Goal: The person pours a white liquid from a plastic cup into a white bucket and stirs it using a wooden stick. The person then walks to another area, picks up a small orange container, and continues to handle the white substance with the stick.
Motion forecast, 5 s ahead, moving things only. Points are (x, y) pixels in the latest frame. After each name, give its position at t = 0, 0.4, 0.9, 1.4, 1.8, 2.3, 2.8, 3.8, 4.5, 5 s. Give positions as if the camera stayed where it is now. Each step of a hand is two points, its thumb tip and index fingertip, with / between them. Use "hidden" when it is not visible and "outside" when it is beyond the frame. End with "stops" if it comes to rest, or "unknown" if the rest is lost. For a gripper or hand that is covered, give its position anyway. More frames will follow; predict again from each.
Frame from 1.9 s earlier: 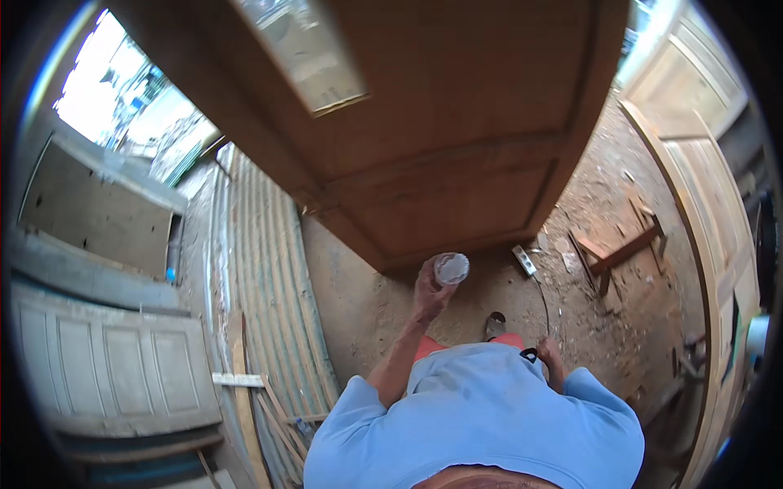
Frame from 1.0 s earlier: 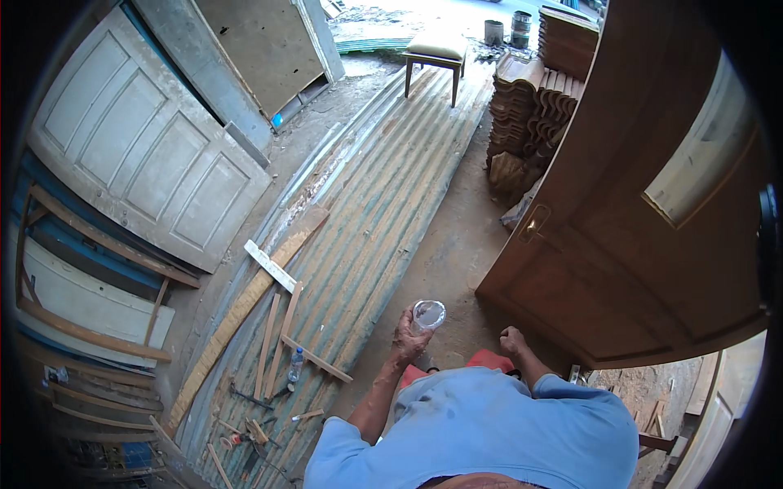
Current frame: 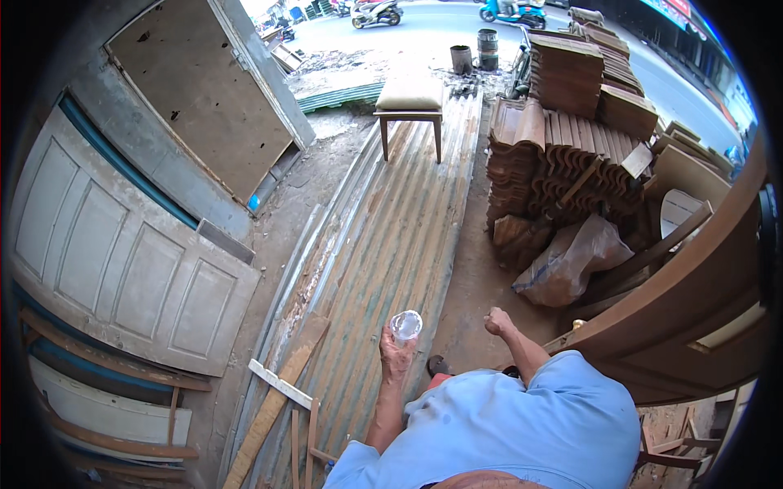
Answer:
clear plastic cup with white residue: (405, 325) (386, 286) (397, 213) (396, 172) (386, 151) (408, 147) (433, 139) (473, 131) (433, 140) (411, 148)
left hand: (414, 334)/(401, 319) (393, 293)/(384, 282) (406, 220)/(394, 210) (404, 176)/(393, 171) (393, 154)/(382, 150) (414, 152)/(405, 145) (439, 146)/(432, 135) (477, 139)/(475, 128) (439, 146)/(432, 137) (418, 153)/(408, 146)
right hand: (484, 319)/(488, 318) (506, 321)/(515, 320) (482, 250)/(489, 251) (481, 222)/(483, 226) (473, 206)/(477, 209) (482, 216)/(487, 223) (493, 218)/(497, 226) (514, 250)/(514, 261) (505, 233)/(510, 238) (493, 225)/(497, 229)

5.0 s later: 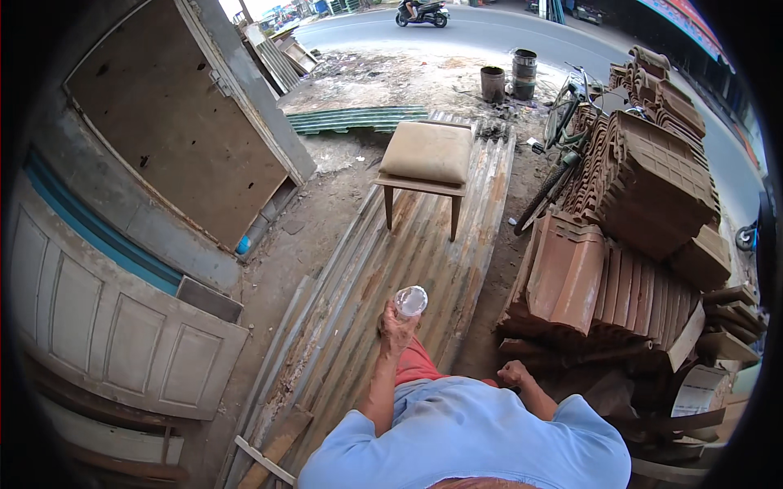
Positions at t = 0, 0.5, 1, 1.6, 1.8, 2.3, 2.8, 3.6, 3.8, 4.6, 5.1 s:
clear plastic cup with white residue: (410, 302) (402, 313) (391, 314) (295, 276) (271, 256) (267, 211) (262, 156) (287, 134) (289, 137) (308, 123) (316, 90)
left hand: (419, 314)/(407, 297) (410, 322)/(399, 309) (400, 322)/(387, 309) (303, 280)/(290, 272) (278, 259)/(269, 253) (273, 213)/(265, 209) (268, 157)/(260, 157) (291, 138)/(286, 132) (292, 141)/(289, 136) (307, 127)/(307, 121) (317, 92)/(314, 89)
right hand: (498, 373)/(502, 376) (510, 367)/(516, 370) (508, 372)/(513, 377) (376, 179)/(380, 182) (374, 196)/(379, 204) (446, 261)/(449, 268) (416, 209)/(421, 213) (381, 184)/(383, 189) (364, 173)/(367, 177) (367, 188)/(374, 191) (359, 95)/(361, 97)

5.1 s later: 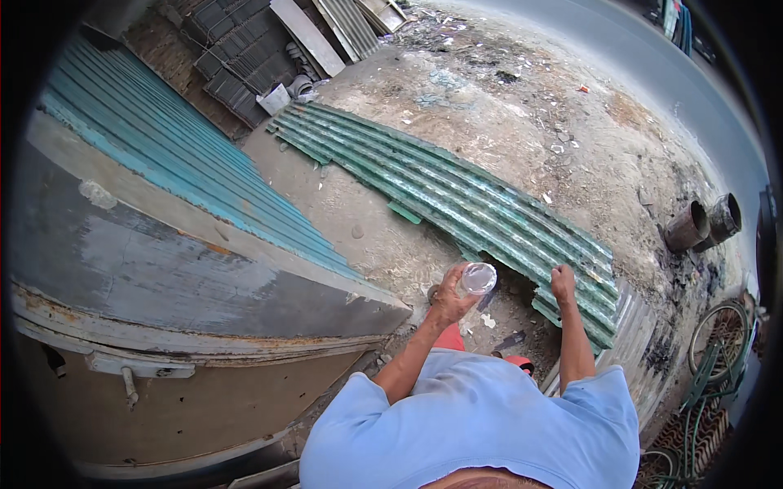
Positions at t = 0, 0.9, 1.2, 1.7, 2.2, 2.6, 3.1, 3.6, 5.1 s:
clear plastic cup with white residue: (477, 279) (441, 125) (481, 82) (528, 44) (562, 34) (579, 33) (598, 32) (596, 35) (598, 42)
orange drink cup with printed lid: (582, 89) (582, 89) (582, 89) (582, 89) (582, 89) (582, 89) (582, 89) (582, 89) (604, 49)
left hand: (477, 292)/(472, 267) (443, 132)/(439, 121) (484, 86)/(479, 76) (529, 48)/(528, 41) (558, 35)/(561, 31) (577, 34)/(580, 32) (597, 32)/(600, 32) (594, 34)/(599, 35) (595, 41)/(600, 42)
right hand: (554, 270)/(554, 270) (539, 266)/(544, 272) (551, 192)/(553, 197) (563, 126)/(563, 129) (577, 119)/(576, 123) (581, 105)/(581, 111) (606, 67)/(606, 72) (597, 74)/(601, 81) (609, 46)/(604, 50)

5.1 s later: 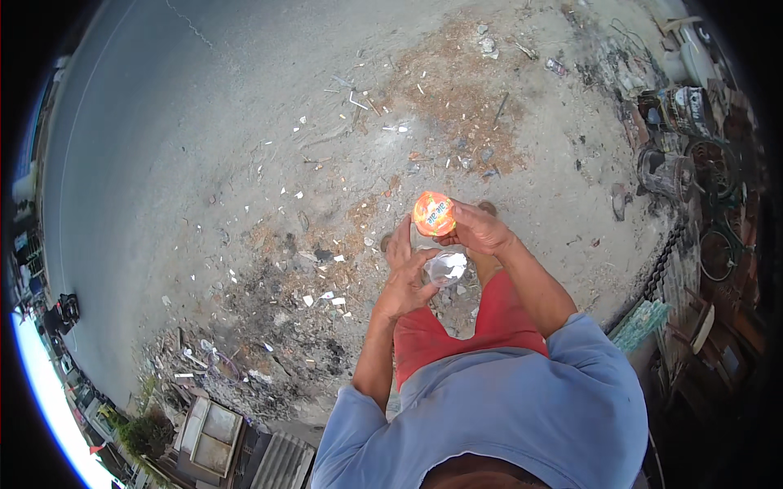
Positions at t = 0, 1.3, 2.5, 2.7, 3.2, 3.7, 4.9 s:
clear plastic cup with white residue: (445, 267) (701, 247) (707, 142) (706, 116) hidden (684, 55) hidden
orange drink cup with printed lid: (434, 214) (696, 154) (709, 76) (706, 60) hidden hidden hidden
left hand: (442, 280)/(439, 249) (670, 190)/(670, 168) (704, 87)/(703, 76) (702, 70)/(700, 60) unknown
right hand: (454, 207)/(429, 205) (694, 261)/(715, 217) (704, 140)/(713, 146) (704, 113)/(711, 120) unknown

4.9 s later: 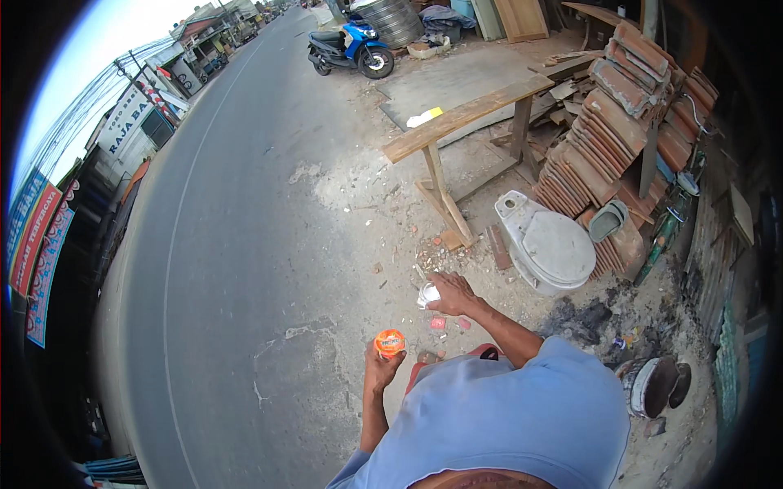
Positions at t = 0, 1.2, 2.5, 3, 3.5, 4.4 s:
clear plastic cup with white residue: (429, 296) (349, 127) (409, 67) (424, 87) (445, 41) (481, 31)
orange drink cup with printed lid: (389, 344) (314, 154) (364, 65) (397, 42) (415, 18) (467, 13)
left hand: (405, 353)/(395, 340) (320, 156)/(319, 155) (365, 67)/(365, 64) (397, 43)/(400, 40) (417, 19)/(417, 17) (464, 14)/(470, 13)
right hand: (431, 305)/(432, 275) (346, 133)/(355, 117) (405, 69)/(417, 65) (423, 83)/(436, 87) (442, 41)/(454, 41) (478, 30)/(489, 32)

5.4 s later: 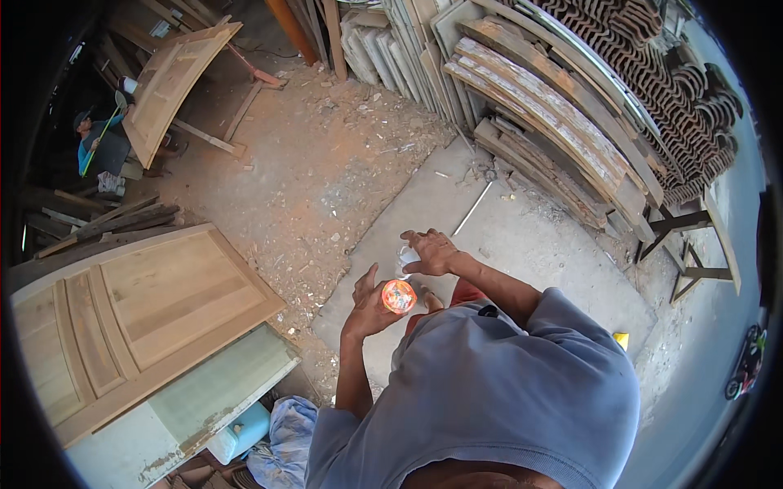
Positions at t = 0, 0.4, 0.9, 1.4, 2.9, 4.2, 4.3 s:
clear plastic cup with white residue: (410, 258) (377, 186) (369, 96) (376, 103) (370, 108) (379, 107) (379, 107)
orange drink cup with printed lid: (398, 296) (384, 218) (378, 114) (385, 113) (373, 115) (382, 119) (382, 119)
left hand: (404, 316)/(394, 284) (388, 237)/(385, 210) (386, 122)/(372, 107) (393, 121)/(380, 106) (381, 118)/(374, 112) (390, 122)/(382, 112) (389, 122)/(380, 112)
right hand: (407, 271)/(405, 235) (372, 194)/(376, 163) (395, 76)/(403, 75) (451, 138)/(456, 143) (438, 143)/(440, 145) (390, 112)/(390, 109) (389, 110)/(390, 108)

